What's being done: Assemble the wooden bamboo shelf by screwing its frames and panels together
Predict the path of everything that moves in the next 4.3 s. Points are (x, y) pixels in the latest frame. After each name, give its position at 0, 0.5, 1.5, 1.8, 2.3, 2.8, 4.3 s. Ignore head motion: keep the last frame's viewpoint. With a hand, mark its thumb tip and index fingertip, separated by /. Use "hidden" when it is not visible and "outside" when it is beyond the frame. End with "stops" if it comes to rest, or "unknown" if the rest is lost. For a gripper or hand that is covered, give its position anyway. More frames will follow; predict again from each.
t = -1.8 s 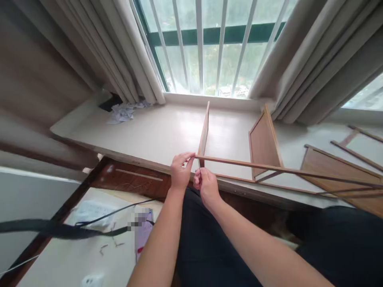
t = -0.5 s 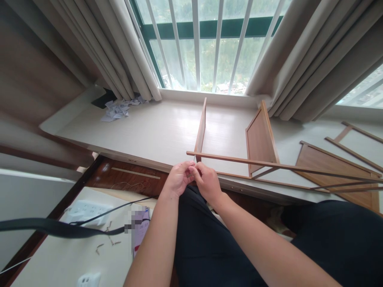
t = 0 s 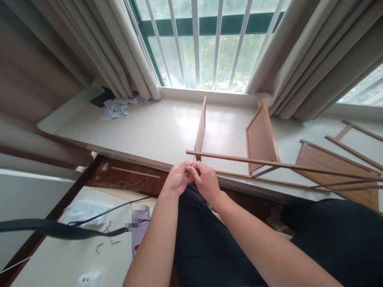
small metal hex key: (193, 160) (193, 161) (193, 160) (193, 160) (194, 159) (196, 159) (197, 174)
left hand: (194, 163)/(192, 166) (194, 163)/(191, 166) (183, 153)/(183, 154) (190, 158)/(194, 146) (192, 155)/(193, 147) (192, 153)/(194, 148) (199, 174)/(198, 176)
right hand: (189, 167)/(192, 175) (189, 167)/(192, 175) (191, 164)/(194, 173) (191, 164)/(194, 172) (192, 163)/(194, 171) (196, 163)/(195, 174) (197, 177)/(196, 176)

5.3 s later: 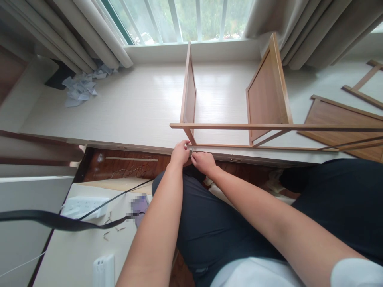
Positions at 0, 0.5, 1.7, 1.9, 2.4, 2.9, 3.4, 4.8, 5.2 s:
partly assembled bamboo shelf: (268, 127) (271, 131) (273, 133) (274, 133) (277, 133) (278, 131) stops
left hand: (187, 150)/(189, 142) (190, 151)/(192, 149) (192, 150)/(192, 150) (191, 150)/(193, 150) (191, 150)/(192, 150) (193, 150)/(193, 150) (193, 151)/(193, 150) (197, 151)/(197, 149) (196, 152)/(196, 150)

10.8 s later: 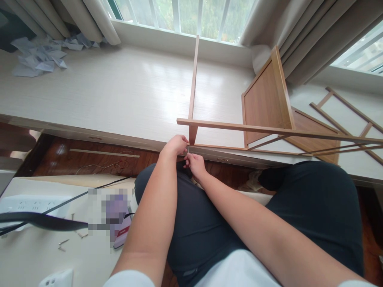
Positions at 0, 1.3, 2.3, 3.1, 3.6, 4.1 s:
small metal hex key: (188, 150) (287, 142) (290, 138) (283, 134) (291, 135) (297, 136)
partly assembled bamboo shelf: (267, 129) (278, 125) (288, 124) (268, 124) stops
left hand: (186, 146)/(188, 144) (182, 139)/(177, 141) (262, 118)/(256, 121) (279, 127)/(285, 118) stops
right hand: (187, 152)/(185, 160) (289, 149)/(288, 166) (289, 142)/(292, 159) (284, 141)/(276, 150) (290, 138)/(286, 153) (296, 138)/(296, 151)

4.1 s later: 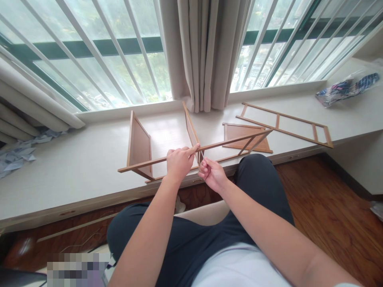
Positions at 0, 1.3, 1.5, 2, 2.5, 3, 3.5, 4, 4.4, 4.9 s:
small metal hex key: (203, 156) (201, 155) (201, 155) (199, 162) (204, 175) (201, 174) stops
left hand: (194, 152)/(198, 145) (193, 151)/(196, 144) (192, 151)/(196, 144) (191, 151)/(196, 143) (187, 155)/(192, 148) (188, 173)/(191, 166) (187, 173)/(191, 170) stops
right hand: (204, 157)/(206, 165) (201, 157)/(206, 164) (202, 157)/(206, 164) (199, 161)/(202, 171) (206, 179)/(206, 186) (202, 177)/(202, 183) stops

